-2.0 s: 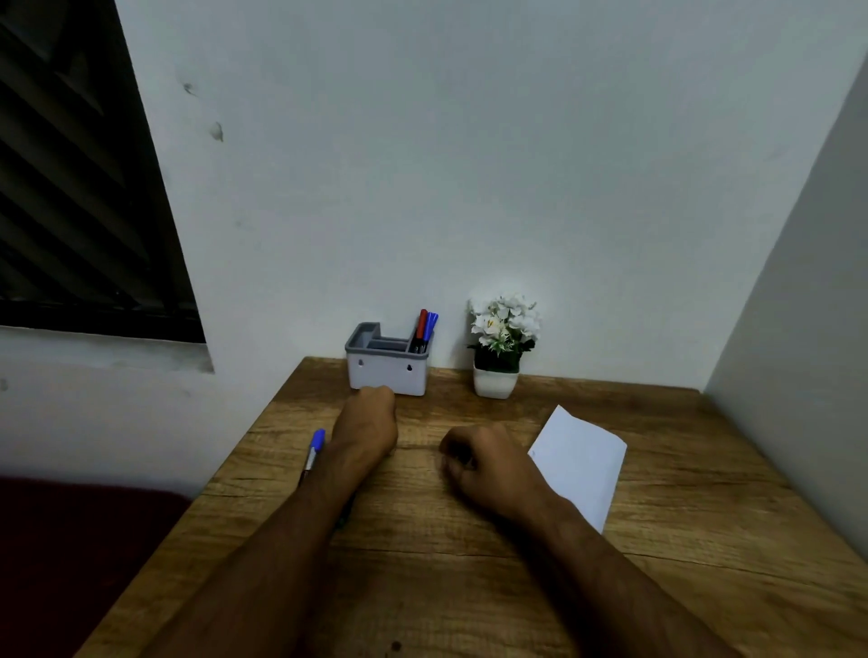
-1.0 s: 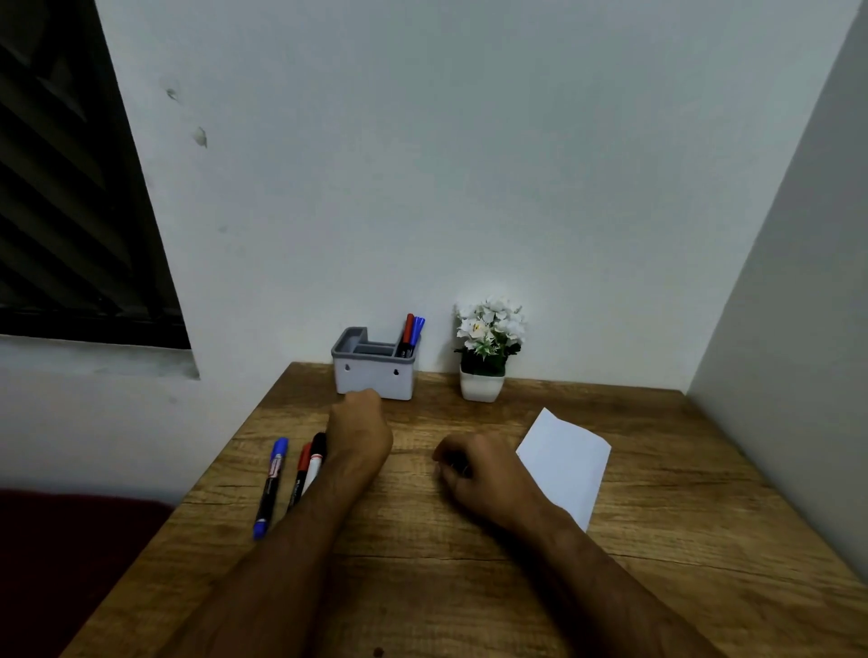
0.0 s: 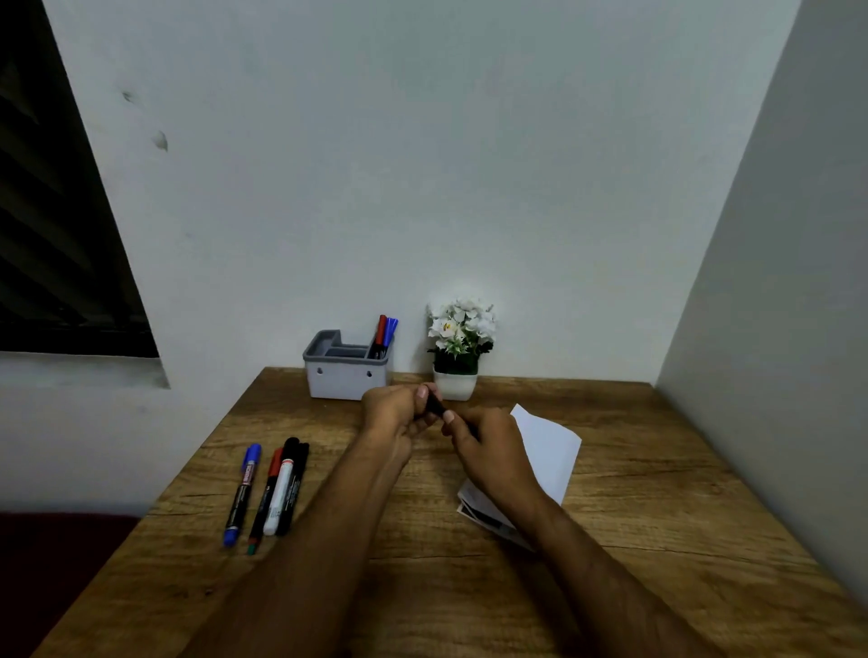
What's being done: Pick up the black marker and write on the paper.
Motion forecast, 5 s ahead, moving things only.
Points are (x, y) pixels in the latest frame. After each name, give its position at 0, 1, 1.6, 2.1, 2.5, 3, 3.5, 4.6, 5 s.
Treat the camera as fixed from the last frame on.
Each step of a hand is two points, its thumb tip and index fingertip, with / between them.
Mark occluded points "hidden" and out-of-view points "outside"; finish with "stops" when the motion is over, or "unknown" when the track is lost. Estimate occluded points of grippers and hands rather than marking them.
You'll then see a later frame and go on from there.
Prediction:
black marker with green end: (454, 419) (524, 390) (550, 422) (528, 425) (527, 429) (527, 431) (527, 427) stops
slim black marker cap: (433, 403) hidden (417, 438) stops
left hand: (427, 397)/(436, 392) (446, 431)/(459, 422) (476, 477)/(480, 444) stops
right hand: (446, 411)/(439, 430) (521, 417)/(518, 383) (519, 431)/(516, 431) (500, 448)/(500, 446) (499, 449)/(493, 449) (500, 450)/(495, 454) (503, 447)/(496, 450) (503, 444)/(497, 449) (507, 438)/(500, 442)

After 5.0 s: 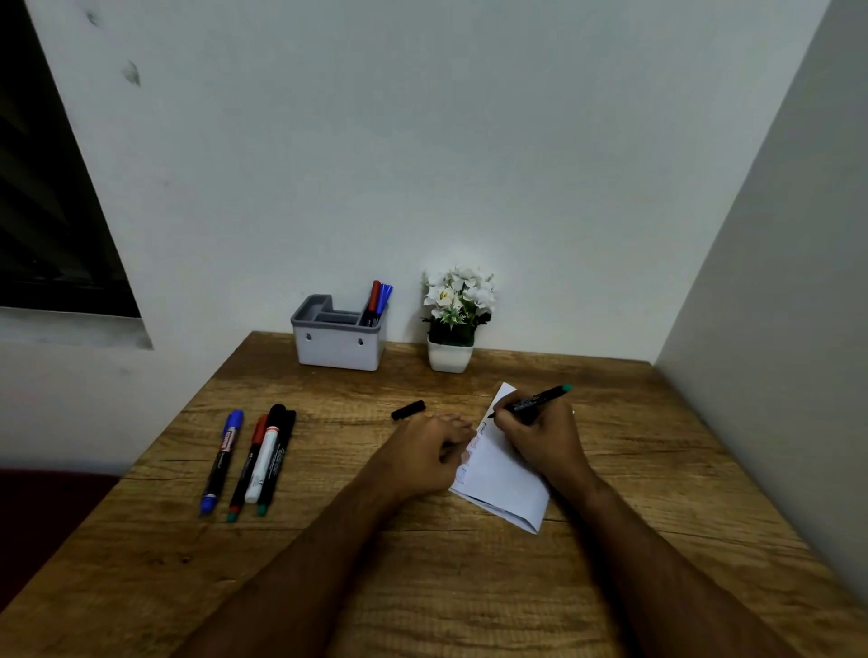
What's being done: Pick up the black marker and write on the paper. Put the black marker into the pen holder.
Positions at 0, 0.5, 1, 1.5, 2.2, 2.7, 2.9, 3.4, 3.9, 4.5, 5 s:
black marker with green end: (530, 402) (526, 386) (514, 386) (496, 411) (491, 399) (425, 386) (403, 370) (358, 286) (381, 289) (379, 299) (379, 299)
slim black marker cap: (408, 410) (415, 403) (422, 397) (429, 390) (406, 377) (389, 368) (368, 344) (350, 250) (382, 281) stops
left hand: (465, 447)/(476, 418) (444, 405)/(449, 392) (413, 403)/(420, 405) (433, 379)/(423, 382) (451, 399)/(449, 389) (391, 364)/(379, 354) (384, 347)/(380, 342) (363, 266)/(350, 259) (380, 289)/(373, 280) (353, 356)/(353, 349) (308, 418)/(308, 410)
right hand: (502, 413)/(495, 417) (495, 397)/(493, 405) (483, 396)/(477, 399) (466, 396)/(451, 388) (454, 386)/(468, 400) (430, 402)/(427, 384) (415, 387)/(412, 381) (377, 354)/(393, 368) (396, 361)/(405, 372) (377, 389)/(387, 403) (358, 414)/(361, 413)

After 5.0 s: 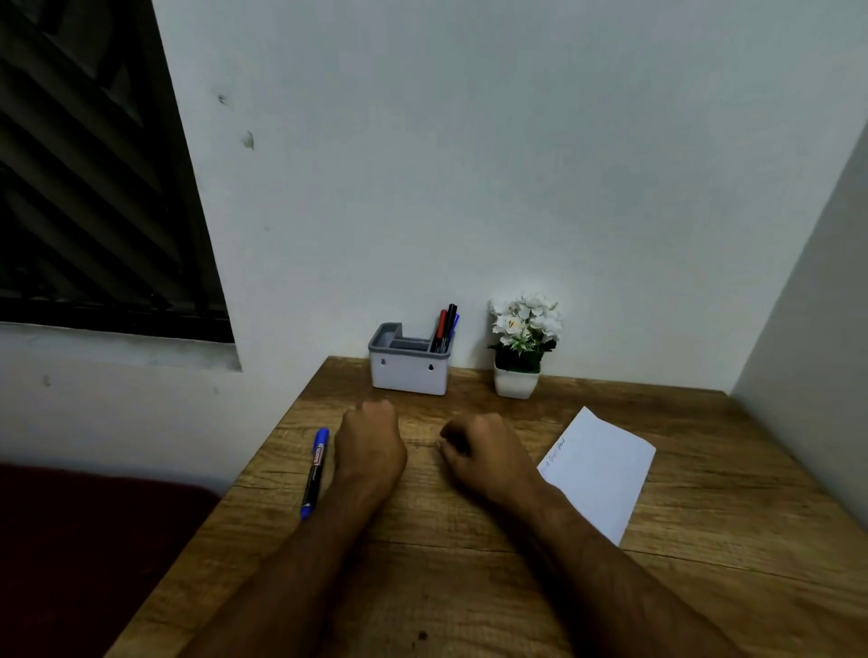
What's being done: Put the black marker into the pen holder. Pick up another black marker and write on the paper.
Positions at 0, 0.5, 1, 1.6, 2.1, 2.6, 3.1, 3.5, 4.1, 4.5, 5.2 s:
black marker with green end: hidden hidden (471, 426) (535, 430) (577, 435) (643, 387) (614, 418) (615, 417) (605, 421) stops
slim black marker cap: hidden hidden (453, 409) (448, 396) (460, 409) (472, 423) (484, 438) stops
left hand: (388, 438)/(388, 430) (397, 431)/(400, 422) (444, 401)/(451, 394) (453, 382)/(440, 381) (501, 433)/(482, 421) (552, 468)/(551, 445) (557, 479)/(557, 447) stops
right hand: (437, 436)/(437, 434) (450, 437)/(448, 435) (461, 425)/(462, 425) (525, 424)/(531, 453) (564, 414)/(554, 395) (617, 396)/(605, 399) (582, 429)/(574, 428) (581, 434)/(574, 434) (574, 436)/(569, 437) stops

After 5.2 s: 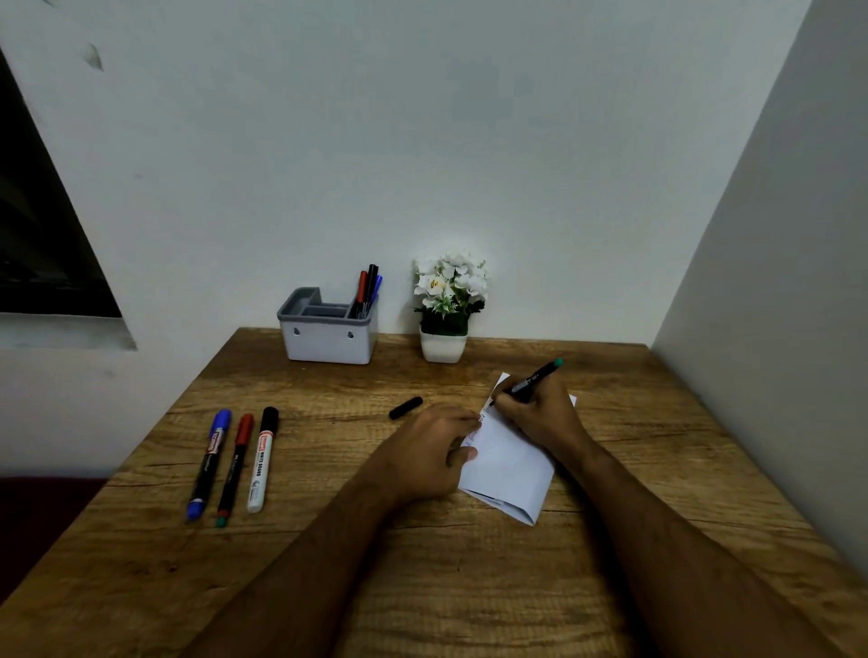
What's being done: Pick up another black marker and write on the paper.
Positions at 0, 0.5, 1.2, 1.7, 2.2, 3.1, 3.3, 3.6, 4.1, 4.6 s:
black marker with green end: (529, 381) (532, 378) (535, 376) (532, 374) (520, 371) (480, 396) (471, 395) (472, 392) (456, 391) (429, 383)
slim black marker cap: (406, 407) (406, 407) (406, 407) (406, 407) (409, 397) (414, 379) (419, 379) (426, 383) (421, 388) (394, 381)
left hand: (476, 446)/(480, 409) (475, 445)/(480, 409) (475, 445)/(481, 409) (470, 429)/(471, 421) (411, 408)/(414, 417) (414, 378)/(412, 375) (416, 379)/(417, 375) (424, 382)/(423, 376) (418, 393)/(418, 385) (383, 386)/(382, 372)
right hand: (502, 397)/(499, 406) (504, 394)/(503, 406) (508, 388)/(513, 403) (505, 382)/(508, 397) (488, 379)/(481, 382) (449, 384)/(433, 377) (443, 387)/(428, 380) (439, 383)/(443, 383) (436, 386)/(436, 390) (407, 378)/(406, 384)

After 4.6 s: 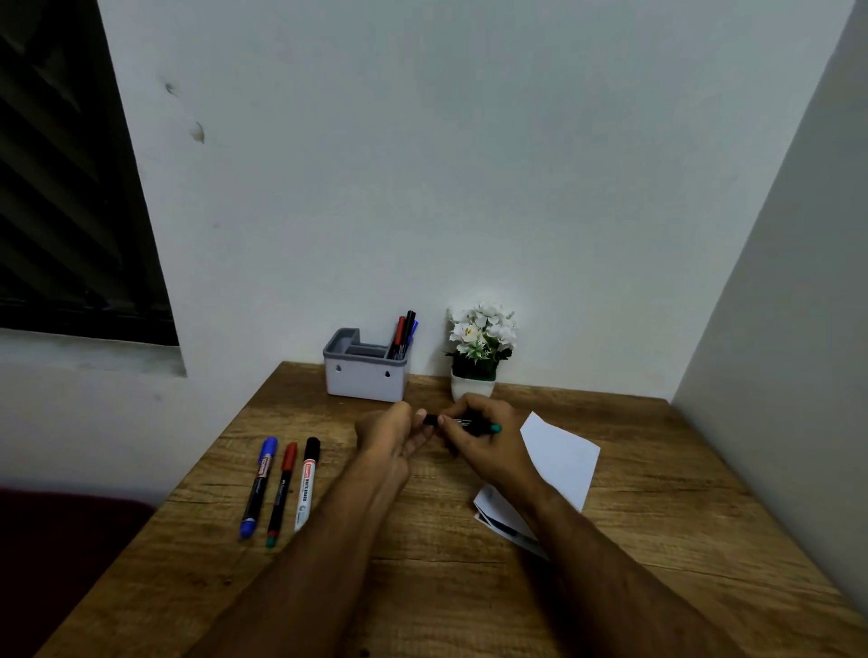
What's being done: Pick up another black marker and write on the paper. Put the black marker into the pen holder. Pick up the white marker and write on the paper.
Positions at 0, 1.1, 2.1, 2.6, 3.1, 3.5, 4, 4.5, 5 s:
black marker with green end: (462, 423) (396, 299) (401, 338) stops
white marker: (306, 484) (306, 484) (306, 484) (328, 488) (350, 492) (428, 420) (453, 412) (518, 450) (565, 428)
slim black marker cap: (431, 419) (396, 279) (405, 325) stops
short wide black marker cap: (312, 448) (312, 448) (312, 448) (348, 432) (385, 416) (414, 404) (437, 400) (437, 417) (437, 435)
left hand: (419, 423)/(419, 410) (388, 292)/(391, 268) (370, 363)/(373, 343) (333, 439)/(332, 432) (365, 421)/(365, 417) (416, 391)/(413, 390) (437, 396)/(442, 392) (443, 422)/(435, 420) (488, 448)/(495, 449)
right hand: (444, 417)/(443, 422) (426, 418)/(424, 424) (413, 429)/(404, 423) (379, 451)/(370, 443) (380, 442)/(381, 441) (419, 418)/(426, 439) (450, 407)/(451, 437) (505, 417)/(506, 452) (558, 408)/(546, 392)

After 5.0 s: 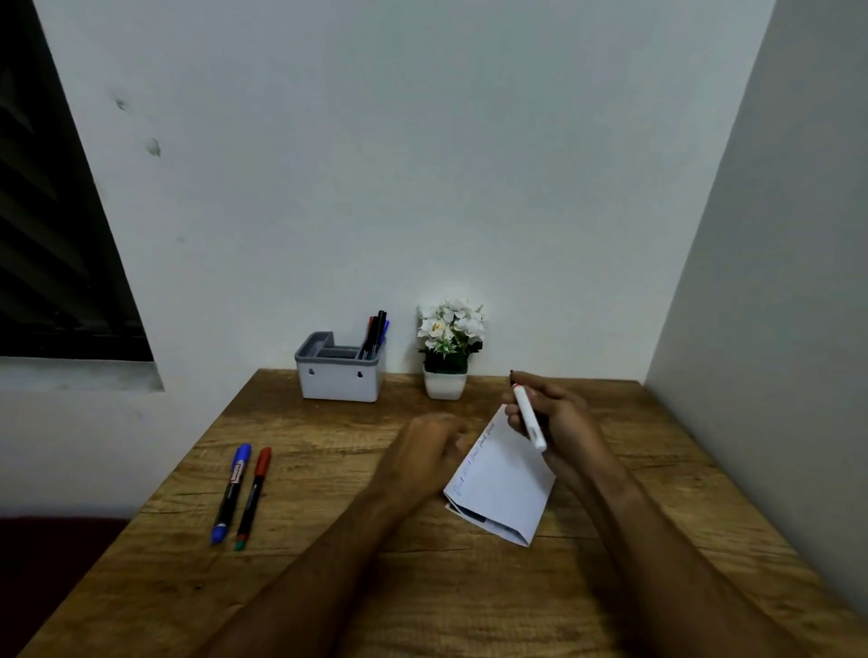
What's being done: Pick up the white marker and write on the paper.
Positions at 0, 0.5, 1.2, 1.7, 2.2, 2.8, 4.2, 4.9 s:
white marker: (528, 414) (557, 395) (529, 412) (526, 416) (528, 415) (527, 413) (535, 410) (510, 410)
left hand: (457, 439)/(464, 440) (472, 478)/(488, 448) (475, 479)/(491, 446) (475, 481)/(491, 449) (475, 481)/(491, 449) (473, 480)/(489, 449) (473, 480)/(488, 449) (438, 441)/(451, 416)
right hand: (522, 395)/(510, 380) (532, 404)/(526, 407) (511, 425)/(509, 429) (505, 432)/(499, 434) (506, 431)/(502, 435) (506, 427)/(503, 430) (514, 421)/(514, 434) (487, 413)/(486, 423)

